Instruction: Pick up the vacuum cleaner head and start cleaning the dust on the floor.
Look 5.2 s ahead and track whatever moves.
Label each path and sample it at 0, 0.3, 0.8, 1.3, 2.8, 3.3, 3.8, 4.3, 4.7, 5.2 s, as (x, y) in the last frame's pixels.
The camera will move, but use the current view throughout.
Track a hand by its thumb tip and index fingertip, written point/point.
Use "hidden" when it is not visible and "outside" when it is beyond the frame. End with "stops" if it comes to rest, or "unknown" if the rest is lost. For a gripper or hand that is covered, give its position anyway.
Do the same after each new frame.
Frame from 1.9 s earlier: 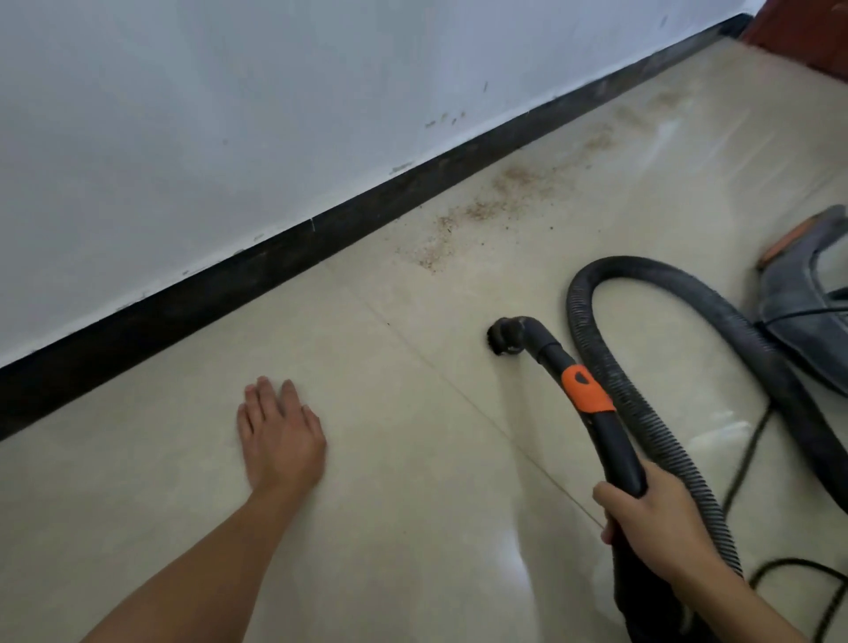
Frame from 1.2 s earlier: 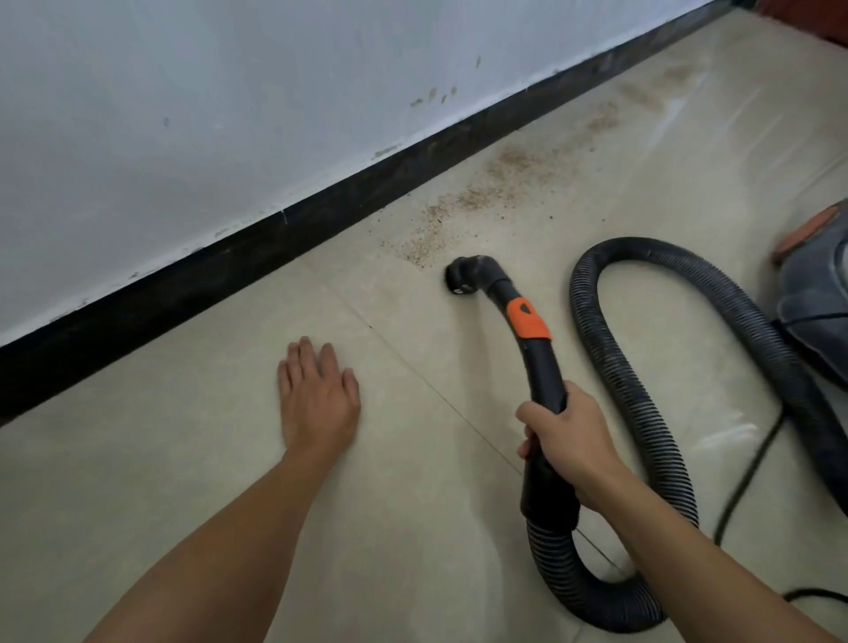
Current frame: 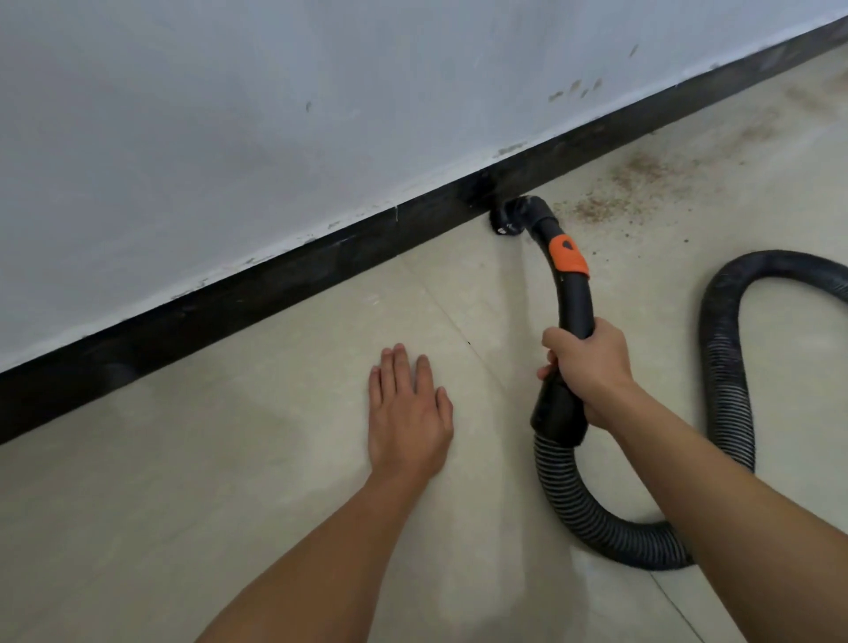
black vacuum hose wand with orange collar and brush head: (570, 265) (532, 281) (813, 453) (712, 352) (597, 234) (783, 380) (691, 301) (652, 246) (645, 209) (695, 333)
left hand: (437, 388)/(417, 355) (436, 386)/(415, 352) (434, 389)/(413, 356) (453, 303)/(431, 280) (454, 305)/(429, 289) stops
right hand: (547, 338)/(557, 333) (528, 370)/(538, 361) (789, 576)/(806, 583) (687, 446)/(698, 441) (581, 310)/(595, 303) (738, 465)/(754, 467) (675, 378)/(685, 378) (636, 316)/(646, 314) (624, 273)/(634, 273) (686, 423)/(699, 413)

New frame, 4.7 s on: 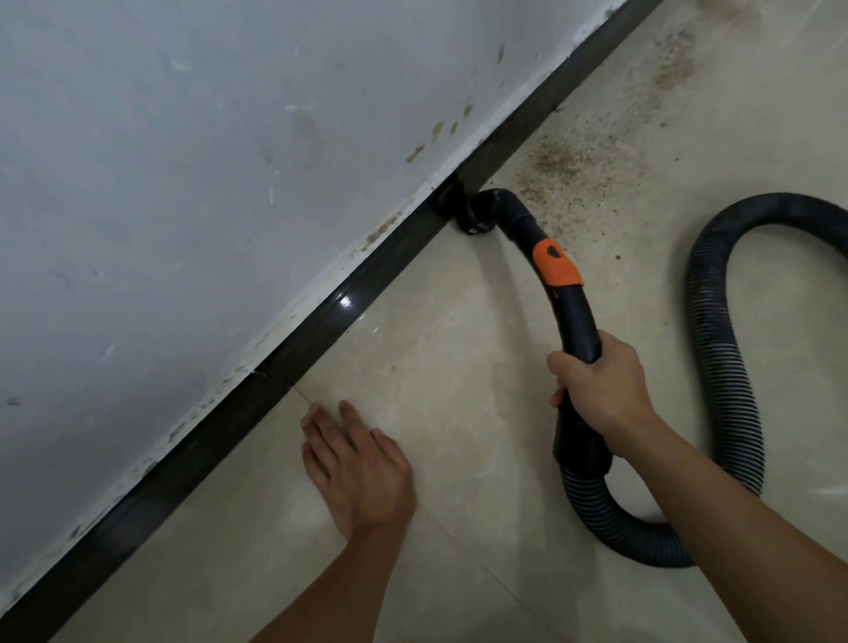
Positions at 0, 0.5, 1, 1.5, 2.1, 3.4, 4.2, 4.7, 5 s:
black vacuum hose wand with orange collar and brush head: (560, 272) (646, 425) (782, 439) (727, 385) (630, 315) (699, 373) (727, 333) (712, 265) (658, 240)
left hand: (370, 437)/(340, 412) (369, 435)/(336, 411) (382, 439)/(352, 407) (466, 348)/(432, 326) stops
right hand: (553, 359)/(564, 355) (655, 553)/(666, 542) (750, 550)/(768, 557) (680, 474)/(702, 472) (600, 400)/(623, 389) (695, 484)/(717, 453) (699, 430)/(718, 417) (666, 348)/(685, 341) (630, 323)/(647, 313)

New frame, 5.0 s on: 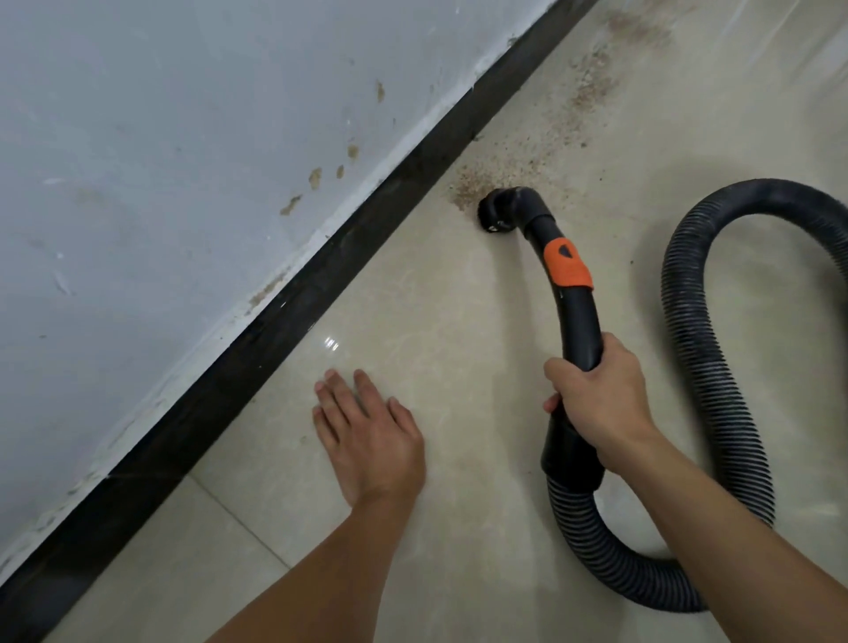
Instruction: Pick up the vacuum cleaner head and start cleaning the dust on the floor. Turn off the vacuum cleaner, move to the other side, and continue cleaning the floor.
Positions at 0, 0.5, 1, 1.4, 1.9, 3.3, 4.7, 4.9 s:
black vacuum hose wand with orange collar and brush head: (570, 273) (505, 232) (493, 257) (471, 323) (290, 590) hidden hidden hidden
left hand: (388, 406)/(354, 380) (384, 406)/(352, 378) (388, 401)/(353, 373) (335, 475)/(326, 428) outside unknown
right hand: (553, 364)/(568, 353) (503, 323)/(517, 309) (490, 351)/(504, 337) (481, 423)/(489, 404) outside unknown

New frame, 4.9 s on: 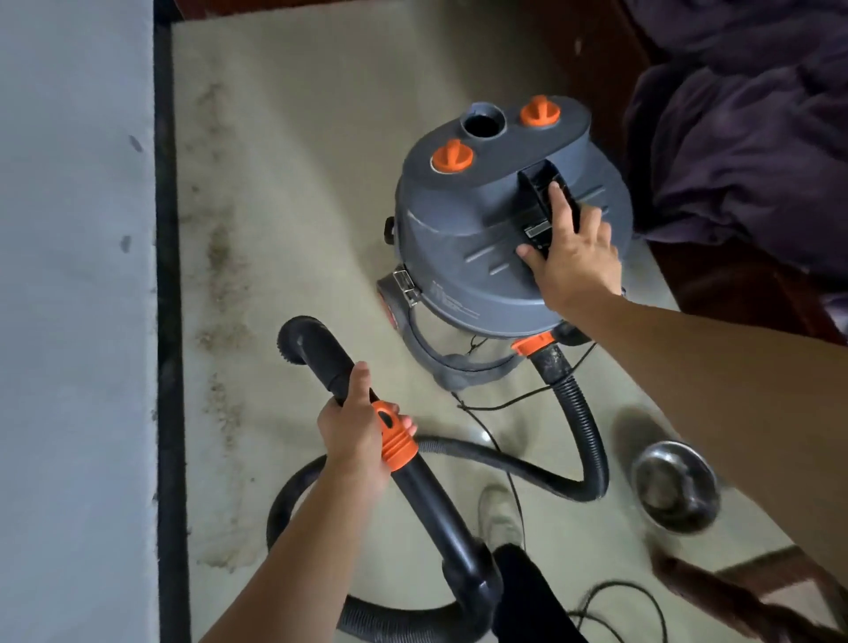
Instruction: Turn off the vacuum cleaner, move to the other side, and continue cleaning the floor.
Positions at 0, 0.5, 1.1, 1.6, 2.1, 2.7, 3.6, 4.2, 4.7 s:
black vacuum hose wand with orange collar and brush head: (395, 443) (392, 305) (206, 503) outside outside (361, 570) (354, 549) (328, 544) (337, 549)
gray and orange wheeled vacuum canister: (504, 239) (461, 122) (475, 184) stops
left hand: (368, 361)/(376, 399) (365, 245)/(372, 272) (162, 443)/(181, 471) outside outside (307, 584)/(326, 594) outside/(257, 640) outside/(257, 633) outside/(256, 631)
right hand: (524, 240)/(561, 182) (488, 128)/(495, 65) (358, 587)/(353, 525) outside outside (408, 605)/(416, 600) (384, 596)/(393, 593) (358, 591)/(366, 590) (380, 590)/(382, 590)

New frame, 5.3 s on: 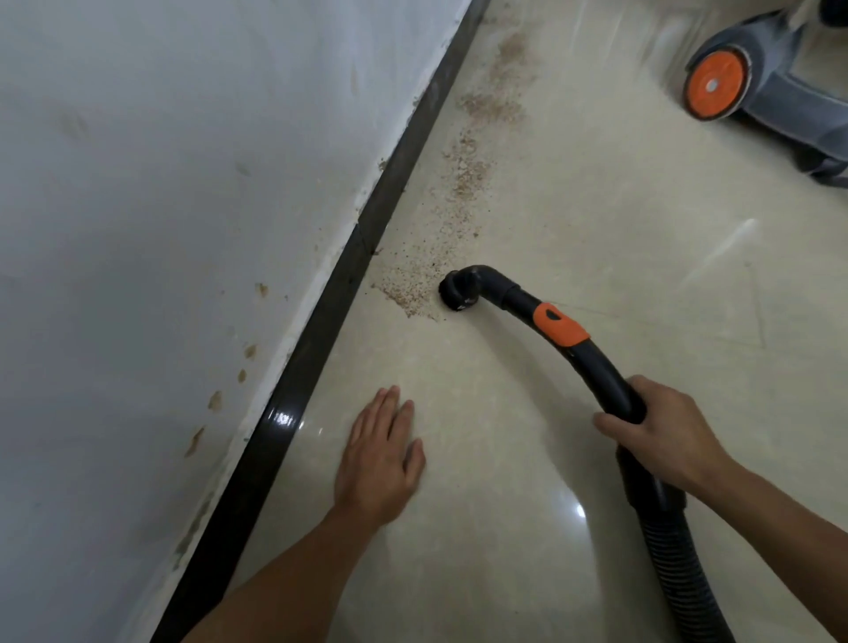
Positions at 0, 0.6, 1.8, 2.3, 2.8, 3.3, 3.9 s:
black vacuum hose wand with orange collar and brush head: (564, 330) (534, 302) (473, 267) (496, 304) (518, 297) (520, 311) (635, 321)
left hand: (415, 441)/(405, 405) (416, 442)/(406, 406) (416, 441)/(406, 405) (415, 441)/(405, 406) (415, 443)/(407, 409) (413, 445)/(405, 411) (433, 365)/(422, 344)
right hand: (597, 417)/(614, 410) (556, 385)/(573, 370) (499, 341)/(509, 329) (529, 387)/(541, 373) (543, 382)/(557, 368) (555, 397)/(568, 385) (653, 413)/(669, 407)

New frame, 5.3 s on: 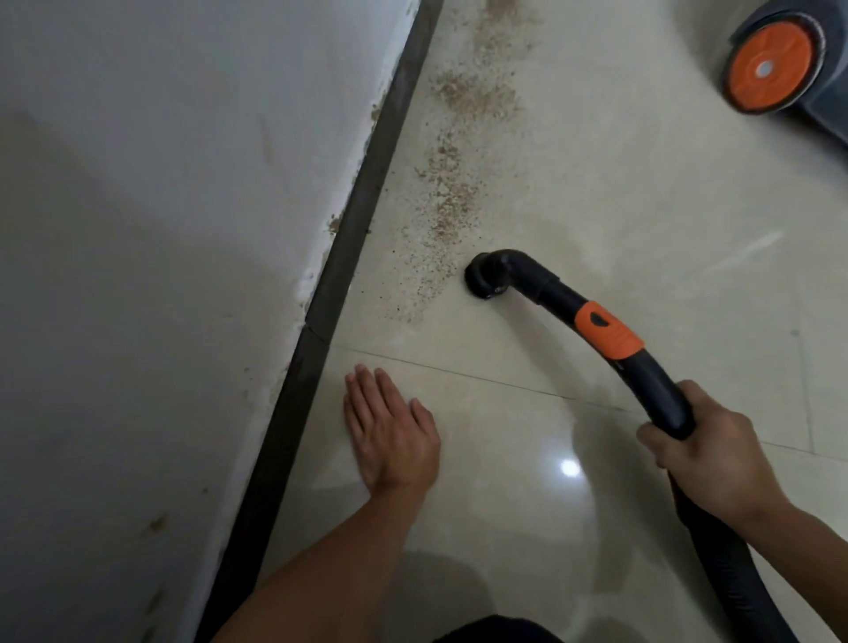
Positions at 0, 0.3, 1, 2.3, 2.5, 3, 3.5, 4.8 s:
black vacuum hose wand with orange collar and brush head: (612, 335) (576, 329) (488, 283) (513, 238) (479, 236) (539, 293) (682, 335) (637, 208)
left hand: (412, 404)/(376, 380) (413, 401)/(375, 376) (410, 401)/(374, 377) (411, 403)/(375, 378) (410, 403)/(375, 379) (413, 401)/(377, 374) (411, 408)/(377, 379) (457, 281)/(415, 274)
right hand: (646, 434)/(665, 422) (609, 420)/(619, 403) (522, 364)/(536, 352) (539, 321)/(553, 309) (505, 317)/(521, 303) (573, 383)/(588, 369) (698, 421)/(725, 426) (671, 275)/(679, 252)

